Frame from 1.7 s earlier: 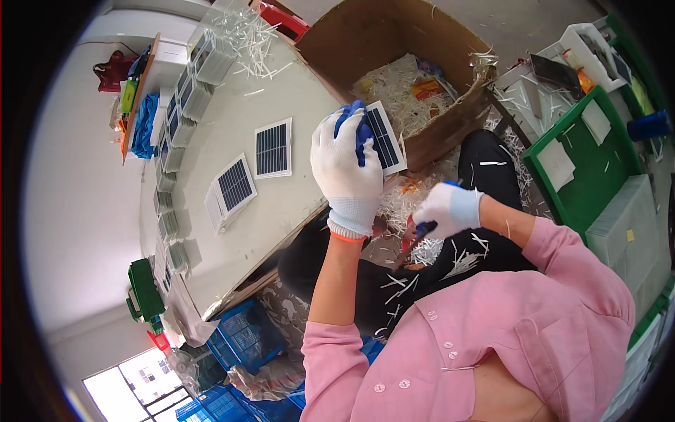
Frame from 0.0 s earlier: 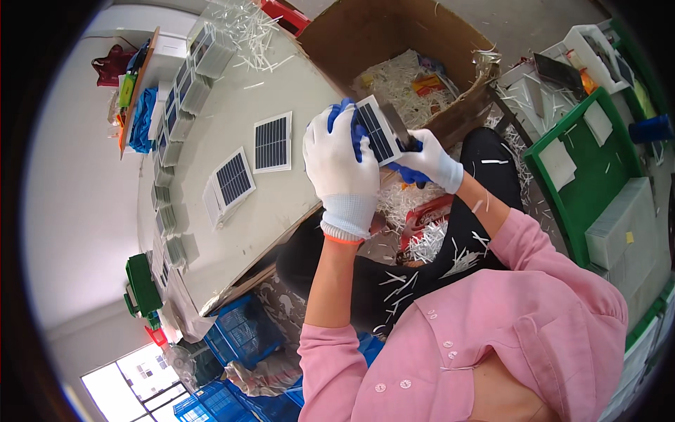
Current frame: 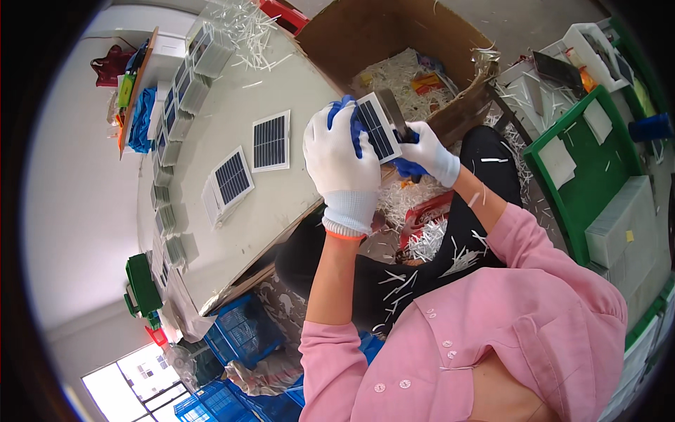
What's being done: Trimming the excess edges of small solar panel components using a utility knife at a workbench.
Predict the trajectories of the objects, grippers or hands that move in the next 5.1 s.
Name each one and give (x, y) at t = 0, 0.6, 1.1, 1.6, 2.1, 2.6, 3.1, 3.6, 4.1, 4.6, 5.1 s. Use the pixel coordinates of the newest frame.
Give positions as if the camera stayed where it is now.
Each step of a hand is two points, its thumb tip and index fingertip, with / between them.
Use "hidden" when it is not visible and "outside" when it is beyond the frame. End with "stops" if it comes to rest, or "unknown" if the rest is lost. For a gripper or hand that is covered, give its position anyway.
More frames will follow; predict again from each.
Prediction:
utility knife with dark handle: (398, 120) (379, 112) (394, 120) (403, 151) (418, 152) (583, 129) (433, 130) (412, 189) (349, 88) (406, 209) (404, 158)
small solar panel: (372, 130) (367, 124) (373, 133) (374, 126) (382, 131) (569, 159) (557, 161) stops
small solar panel: (271, 141) (271, 141) (271, 141) (271, 141) (271, 141) (347, 148) (375, 141) (375, 131) (371, 136) (373, 130) (376, 135)
left hand: (359, 135)/(349, 108) (362, 133)/(349, 106) (357, 134)/(349, 107) (359, 132)/(349, 106) (366, 132)/(347, 97) (334, 146)/(327, 117) (358, 135)/(361, 111) (362, 127)/(354, 102) (361, 134)/(346, 105) (356, 129)/(350, 103) (366, 134)/(356, 106)
right hand: (385, 154)/(383, 149) (356, 131)/(364, 113) (383, 154)/(381, 147) (374, 152)/(381, 132) (400, 150)/(395, 117) (577, 152)/(581, 150) (427, 154)/(429, 146) (393, 211)/(393, 199) (354, 121)/(355, 117) (392, 212)/(390, 206) (341, 116)/(341, 118)

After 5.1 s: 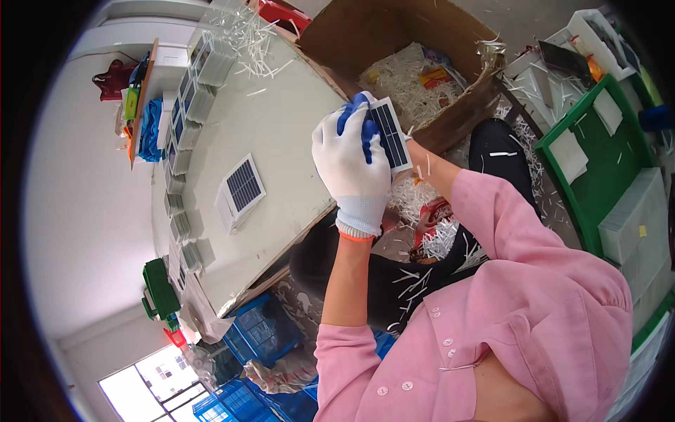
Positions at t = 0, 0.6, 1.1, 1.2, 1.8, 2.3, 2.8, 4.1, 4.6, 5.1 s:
utility knife with dark handle: (415, 157) (408, 102) (388, 82) (403, 119) (428, 152) (345, 82) (424, 170) (416, 122) (548, 111) (571, 121)
small solar panel: (385, 137) (390, 134) (382, 144) (373, 143) (382, 130) (391, 141) (391, 144) (386, 141) (520, 137) (573, 157)
small solar panel: (244, 185) (244, 185) (244, 185) (244, 185) (244, 185) (244, 185) (244, 185) (244, 185) (264, 165) (288, 161)
left hand: (375, 134)/(363, 106) (373, 131)/(360, 103) (362, 137)/(343, 106) (361, 145)/(342, 115) (369, 129)/(358, 100) (382, 134)/(367, 105) (370, 141)/(365, 113) (375, 142)/(361, 109) (276, 166)/(253, 151) (296, 165)/(292, 136)
right hand: (348, 115)/(348, 117) (412, 116)/(406, 98) (392, 116)/(390, 107) (393, 155)/(387, 145) (403, 181)/(404, 165) (368, 105)/(357, 106) (407, 195)/(409, 191) (389, 135)/(387, 101) (537, 136)/(541, 134) (574, 140)/(580, 134)

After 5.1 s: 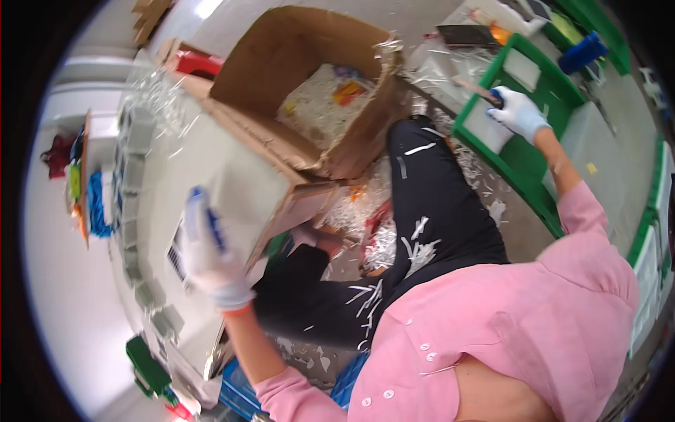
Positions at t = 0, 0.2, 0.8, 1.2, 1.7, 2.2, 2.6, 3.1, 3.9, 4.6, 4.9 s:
utility knife with dark handle: (481, 92) (460, 81) (343, 245) (330, 210) (312, 162) (287, 134) (313, 155) (324, 175) (326, 229) (302, 136) (391, 135)
small solar panel: (209, 216) (252, 184) (273, 176) (279, 160) (276, 173) (276, 159) (274, 170) (277, 164) (277, 169) (280, 170) (341, 151)
left hand: (218, 218)/(207, 193) (279, 212)/(268, 187) (275, 175)/(260, 150) (282, 165)/(262, 143) (269, 175)/(254, 152) (271, 167)/(255, 147) (268, 176)/(250, 153) (271, 169)/(251, 148) (266, 174)/(253, 151) (271, 170)/(253, 145) (229, 197)/(207, 185)
right hand: (488, 109)/(494, 101) (448, 104)/(452, 92) (341, 242)/(337, 233) (269, 153)/(273, 143) (304, 198)/(306, 197) (271, 161)/(273, 144) (304, 184)/(304, 180) (301, 186)/(302, 165) (327, 234)/(328, 228) (287, 152)/(278, 123) (373, 137)/(361, 119)

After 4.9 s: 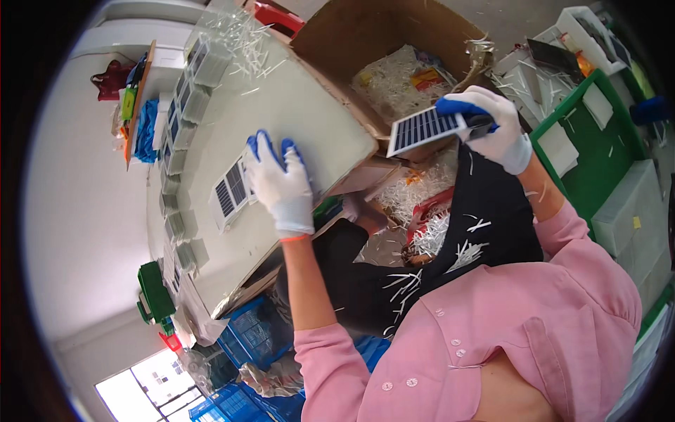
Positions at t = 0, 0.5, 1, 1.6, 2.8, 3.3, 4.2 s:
utility knife with dark handle: (475, 128) (557, 111) (462, 127) (381, 219) (382, 230) (344, 82) (396, 152)
small solar panel: (426, 129) (557, 145) stops
small solar panel: (262, 171) (291, 158) (348, 142) (363, 133) (361, 130) (368, 125) (360, 131)
left hand: (297, 146)/(277, 129) (299, 160)/(278, 137) (345, 152)/(331, 125) (343, 134)/(339, 105) (341, 130)/(334, 108) (357, 131)/(343, 101) (348, 139)/(336, 112)
right hand: (456, 125)/(450, 105) (566, 139)/(569, 136) (455, 155)/(456, 148) (388, 217)/(388, 210) (383, 227)/(386, 222) (350, 118)/(351, 105) (377, 157)/(377, 136)

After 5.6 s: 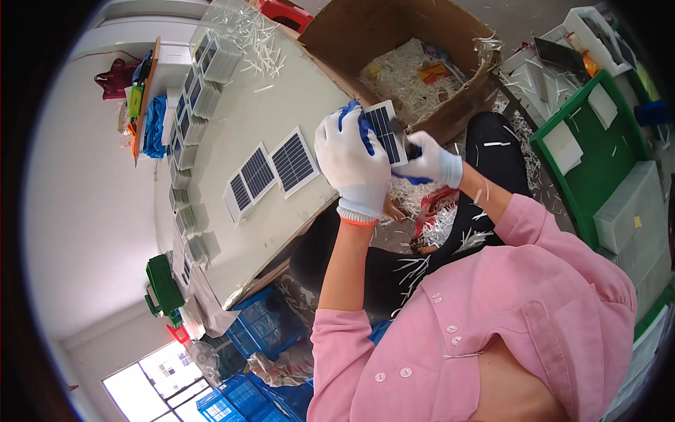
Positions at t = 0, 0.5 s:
utility knife with dark handle: (405, 141) (365, 95)
right hand: (391, 171)/(393, 169) (371, 120)/(374, 107)

